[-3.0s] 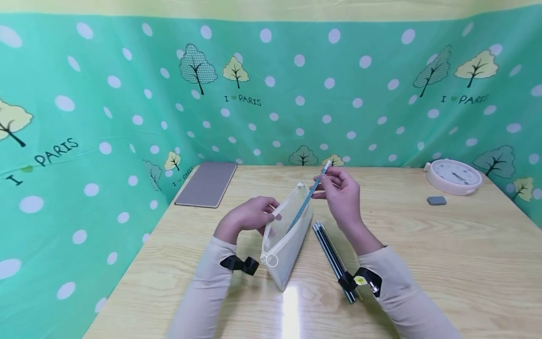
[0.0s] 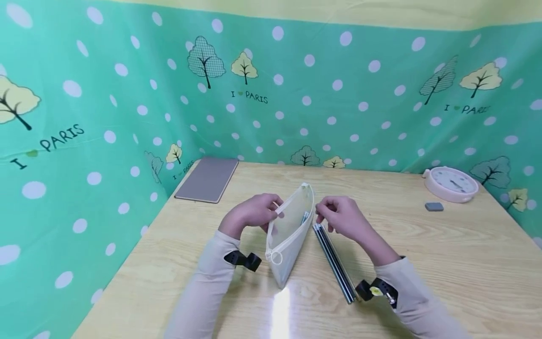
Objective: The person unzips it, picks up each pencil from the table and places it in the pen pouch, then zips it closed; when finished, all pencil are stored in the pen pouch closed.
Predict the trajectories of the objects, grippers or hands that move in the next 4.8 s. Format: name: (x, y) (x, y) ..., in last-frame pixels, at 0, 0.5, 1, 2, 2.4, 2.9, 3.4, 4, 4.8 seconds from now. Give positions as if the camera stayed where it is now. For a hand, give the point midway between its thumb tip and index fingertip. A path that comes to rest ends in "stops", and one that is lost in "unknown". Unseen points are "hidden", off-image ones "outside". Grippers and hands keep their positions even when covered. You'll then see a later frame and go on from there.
yellow pencil: hidden (341, 264) (344, 249) (316, 195) (306, 204) (296, 214) (298, 216) (298, 220) hidden
right hand: (314, 214) (327, 241) (331, 223) (323, 181) (305, 196) (295, 206) (297, 208) (297, 213) (316, 205)

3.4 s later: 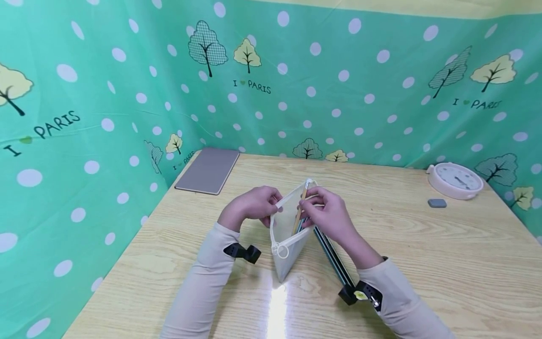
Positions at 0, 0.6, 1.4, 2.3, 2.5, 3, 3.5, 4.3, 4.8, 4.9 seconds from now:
black pencil: (336, 256) (336, 256) (336, 256) (340, 254) (339, 236) (318, 189) (308, 193) (299, 200) stops
right hand: (299, 202) (299, 206) (318, 199) (324, 231) (329, 212) (334, 166) (322, 173) (303, 188) (302, 195) (301, 196)

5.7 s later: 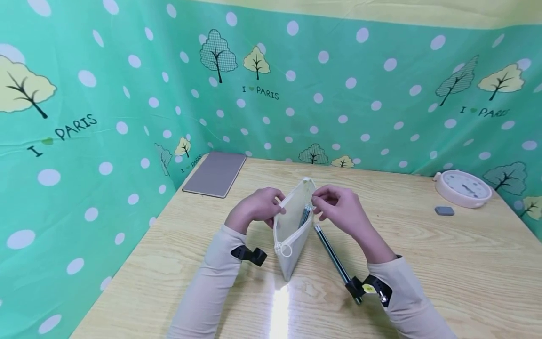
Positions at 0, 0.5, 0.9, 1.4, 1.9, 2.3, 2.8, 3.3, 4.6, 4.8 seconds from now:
dark blue pencil: (339, 264) (339, 264) (340, 265) (341, 260) (344, 208) (355, 194) (357, 188) (328, 193) (310, 209) (309, 210)
right hand: (311, 200) (322, 228) (322, 240) (323, 236) (349, 180) (374, 168) (380, 167) (347, 178) (314, 201) (313, 202)

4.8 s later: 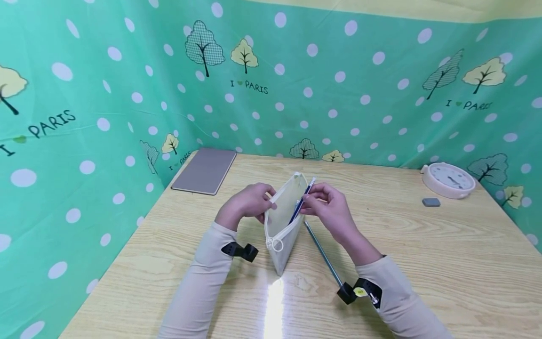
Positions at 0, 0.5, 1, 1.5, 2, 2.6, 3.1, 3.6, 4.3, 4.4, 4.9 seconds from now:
teal blue pencil: (326, 258) (326, 258) (326, 258) (328, 260) (329, 226) (342, 186) (329, 181) (313, 193) (302, 202) stops
right hand: (303, 197) (311, 189) (308, 223) (311, 237) (324, 195) (357, 160) (348, 164) (328, 176) (308, 190) (306, 191) (300, 197)

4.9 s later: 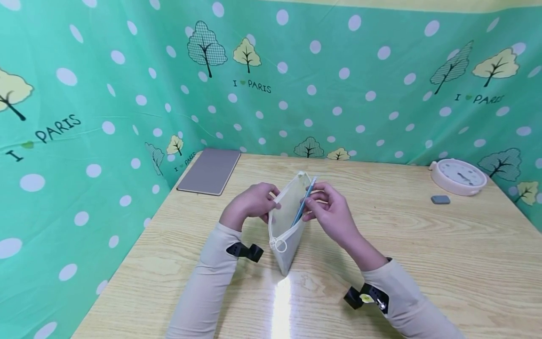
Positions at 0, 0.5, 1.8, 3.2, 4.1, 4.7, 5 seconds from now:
translucent zippered pen pouch: (288, 227) (288, 227) (290, 212) (358, 210) (320, 215) (323, 218) (325, 220)
left hand: (278, 205) (278, 205) (280, 204) (302, 209) (288, 203) (283, 201) (287, 204)
right hand: (305, 197) (304, 198) (277, 240) (302, 207) (320, 198) (342, 194) (340, 194)

